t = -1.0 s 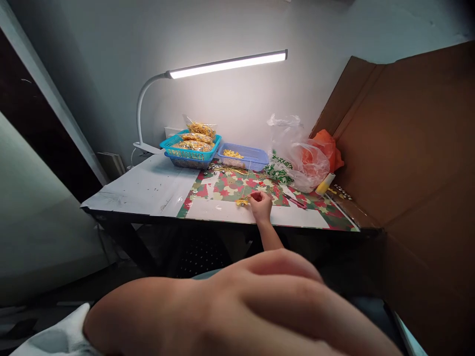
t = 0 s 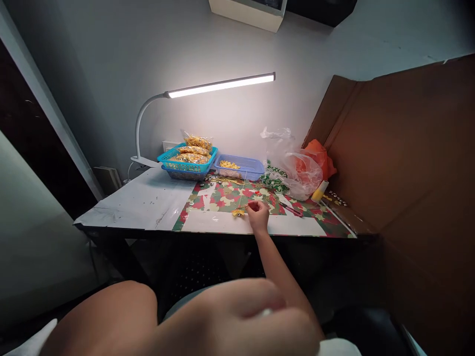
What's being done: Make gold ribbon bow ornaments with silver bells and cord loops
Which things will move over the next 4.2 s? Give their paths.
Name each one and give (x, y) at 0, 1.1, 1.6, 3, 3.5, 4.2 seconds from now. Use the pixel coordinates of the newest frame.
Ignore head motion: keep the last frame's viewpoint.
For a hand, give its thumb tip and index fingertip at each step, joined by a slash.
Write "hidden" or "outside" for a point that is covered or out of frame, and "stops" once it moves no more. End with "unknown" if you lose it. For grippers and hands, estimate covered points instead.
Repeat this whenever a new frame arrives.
left hand: (232, 328)/(249, 313) (242, 204)/(242, 204) (238, 200)/(238, 204) (238, 202)/(236, 195) (236, 203)/(235, 197) (239, 210)/(238, 205)

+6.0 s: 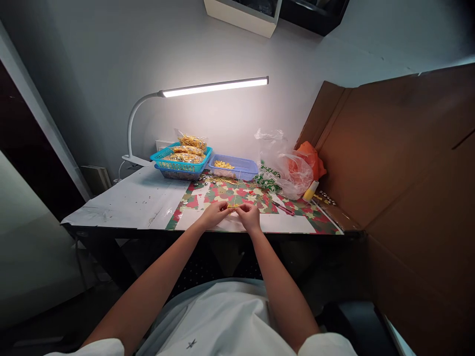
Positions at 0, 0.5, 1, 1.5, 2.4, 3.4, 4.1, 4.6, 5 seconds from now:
gold ribbon bow with silver bell: (232, 209) (230, 208) (228, 205) (227, 202) (224, 202) (236, 306) (236, 260) (234, 243) (236, 242)
thin gold cord: hidden hidden hidden hidden hidden (199, 299) (235, 236) (239, 259) (233, 269)
right hand: (234, 205)/(235, 204) (233, 207)/(233, 212) (228, 197)/(232, 196) (252, 188)/(248, 194) (333, 209)/(326, 210) (265, 224)/(264, 229) (250, 190)/(250, 195) (263, 257)/(253, 268) (252, 259)/(241, 262)

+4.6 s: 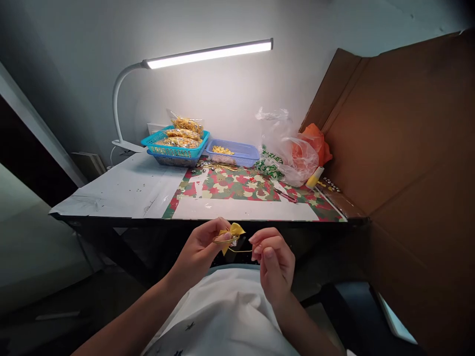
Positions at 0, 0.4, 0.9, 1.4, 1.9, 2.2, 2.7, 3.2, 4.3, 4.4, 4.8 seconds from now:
gold ribbon bow with silver bell: (233, 234) (235, 234) (236, 235) (236, 236) (237, 238) (237, 241) (236, 244) (233, 248) stops
thin gold cord: (239, 251) (233, 262) (230, 268) (231, 260) (232, 267) (231, 269) (225, 271) (220, 242) (220, 241) (220, 241) (220, 235)
left hand: (233, 232)/(226, 247) (233, 240)/(230, 252) (232, 241)/(231, 253) (233, 241)/(230, 255) (232, 244)/(232, 256) (235, 247)/(234, 259) (234, 249)/(226, 264) (235, 247)/(228, 258) (236, 248)/(230, 259) (235, 248)/(230, 259) (232, 248)/(222, 262)
right hand: (266, 250)/(254, 260) (253, 252)/(242, 256) (244, 252)/(234, 246) (244, 251)/(235, 249) (244, 252)/(233, 247) (246, 253)/(233, 250) (243, 259)/(229, 255) (250, 257)/(248, 270) (248, 261)/(253, 275) (248, 261)/(253, 275) (246, 259)/(250, 273)

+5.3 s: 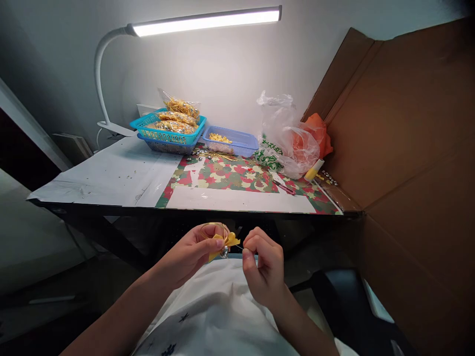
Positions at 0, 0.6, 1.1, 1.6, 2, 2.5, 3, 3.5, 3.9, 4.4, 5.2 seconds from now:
thin gold cord: (216, 224) (213, 232) (215, 227) (214, 228) (206, 229) (203, 229) (206, 228) (211, 232) (210, 236) (212, 232) (210, 237)
left hand: (227, 241)/(213, 252) (230, 243)/(222, 253) (225, 247)/(215, 254) (229, 249)/(217, 257) (225, 249)/(217, 255) (223, 250)/(217, 255) (230, 250)/(222, 256) (232, 244)/(225, 258) (234, 243)/(227, 259) (231, 240)/(225, 255) (228, 240)/(225, 252)
right hand: (246, 252)/(253, 268) (246, 256)/(255, 268) (247, 254)/(257, 266) (245, 258)/(255, 267) (244, 258)/(252, 266) (241, 255)/(249, 268) (239, 254)/(244, 270) (238, 248)/(239, 263) (237, 248)/(235, 260) (241, 249)/(238, 263) (243, 249)/(249, 264)

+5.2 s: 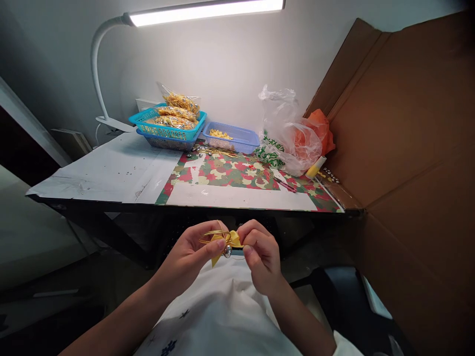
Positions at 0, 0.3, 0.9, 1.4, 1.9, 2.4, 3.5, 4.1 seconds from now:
gold ribbon bow with silver bell: (229, 241) (230, 241) (229, 244) (227, 245) (230, 245) (230, 243) (221, 220) (225, 216)
thin gold cord: (211, 234) (211, 231) (203, 230) (201, 226) (204, 221) (205, 219) (212, 224) hidden
left hand: (229, 238)/(226, 250) (227, 238)/(225, 249) (229, 240)/(222, 253) (228, 244)/(216, 252) (231, 241)/(221, 251) (232, 240)/(225, 249) (224, 224)/(218, 233) (229, 217)/(216, 229)
right hand: (244, 246)/(250, 262) (245, 246)/(251, 261) (243, 249)/(251, 261) (246, 249)/(255, 256) (243, 247)/(251, 259) (239, 244)/(245, 261) (235, 230)/(226, 227) (232, 217)/(226, 220)

